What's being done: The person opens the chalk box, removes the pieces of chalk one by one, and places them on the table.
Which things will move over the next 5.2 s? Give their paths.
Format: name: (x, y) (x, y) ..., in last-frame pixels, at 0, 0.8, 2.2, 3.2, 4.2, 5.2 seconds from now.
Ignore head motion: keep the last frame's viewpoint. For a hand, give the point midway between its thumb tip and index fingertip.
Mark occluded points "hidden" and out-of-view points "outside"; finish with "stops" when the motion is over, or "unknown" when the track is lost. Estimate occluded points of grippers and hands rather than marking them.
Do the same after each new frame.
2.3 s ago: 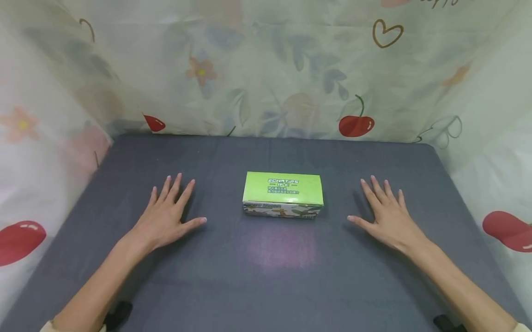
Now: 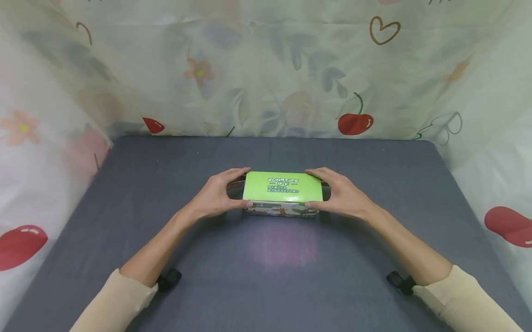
right hand: (304, 187) (304, 189) (308, 181) (321, 179) (317, 173) (308, 179)

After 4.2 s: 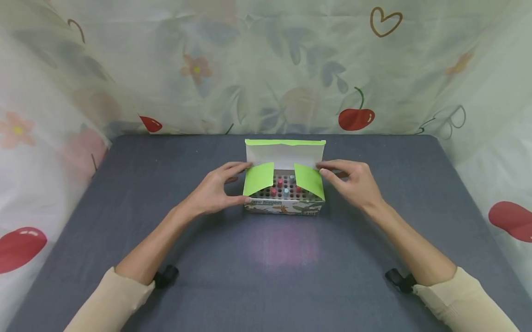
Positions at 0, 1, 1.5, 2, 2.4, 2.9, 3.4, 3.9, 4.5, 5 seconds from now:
left hand: (252, 181) (256, 180) (256, 182) (256, 179) (250, 173) (244, 168) (238, 170) (236, 177) (243, 185) (251, 182)
right hand: (317, 170) (308, 176) (308, 181) (306, 180) (308, 178) (316, 173) (322, 177) (331, 182) (326, 188) (320, 181)

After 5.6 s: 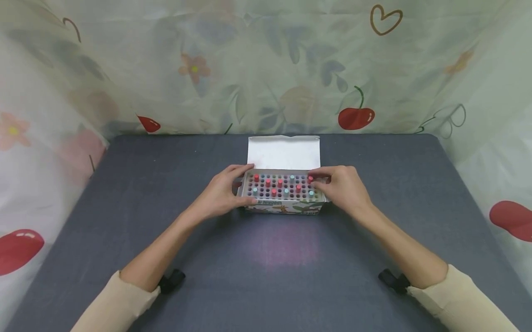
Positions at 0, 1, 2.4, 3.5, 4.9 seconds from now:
red chalk stick: (310, 180) (310, 176) (290, 200) (265, 239) (257, 244)
right hand: (309, 180) (308, 174) (290, 187) (266, 221) (269, 225)

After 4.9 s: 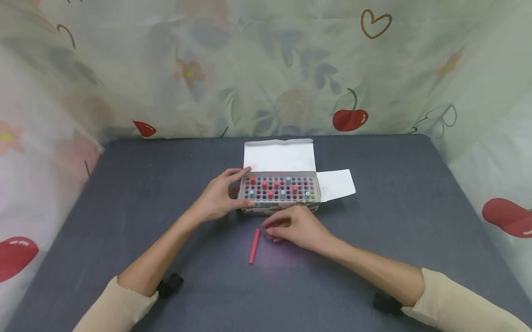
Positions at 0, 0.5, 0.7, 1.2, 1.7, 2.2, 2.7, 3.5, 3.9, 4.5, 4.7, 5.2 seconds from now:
light blue chalk stick: (308, 195) (308, 195) (308, 195) (308, 195) (308, 195) (308, 195) (308, 195) (307, 190) (308, 188) (308, 184) (305, 187) (295, 204)
right hand: (266, 227) (278, 209) (282, 205) (296, 191) (307, 187) (307, 194) (305, 195) (305, 188) (307, 183) (307, 174) (305, 176) (291, 190)

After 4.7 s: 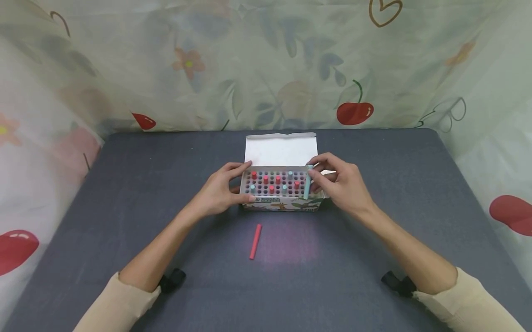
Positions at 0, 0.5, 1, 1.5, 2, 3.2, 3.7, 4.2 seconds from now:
light blue chalk stick: (308, 183) (296, 200) (281, 218) (274, 228) (269, 235) (261, 242) stops
right hand: (307, 171) (292, 185) (280, 204) (274, 213) (268, 219) (265, 224) (271, 215) (284, 194)

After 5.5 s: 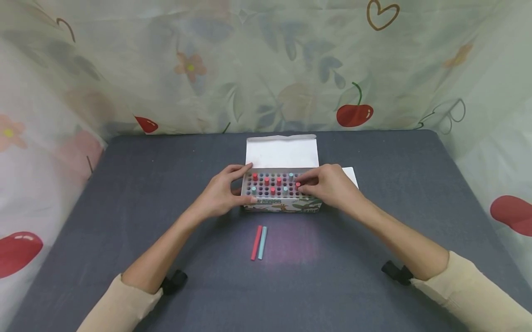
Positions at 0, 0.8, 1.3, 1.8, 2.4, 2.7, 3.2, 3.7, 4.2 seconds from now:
red chalk stick: (298, 185) (297, 186) (297, 182) (298, 180) (301, 176) (300, 176) (293, 188) (286, 201) (280, 217)
right hand: (296, 186) (294, 185) (295, 181) (295, 179) (299, 170) (300, 169) (293, 179) (286, 190) (279, 204)

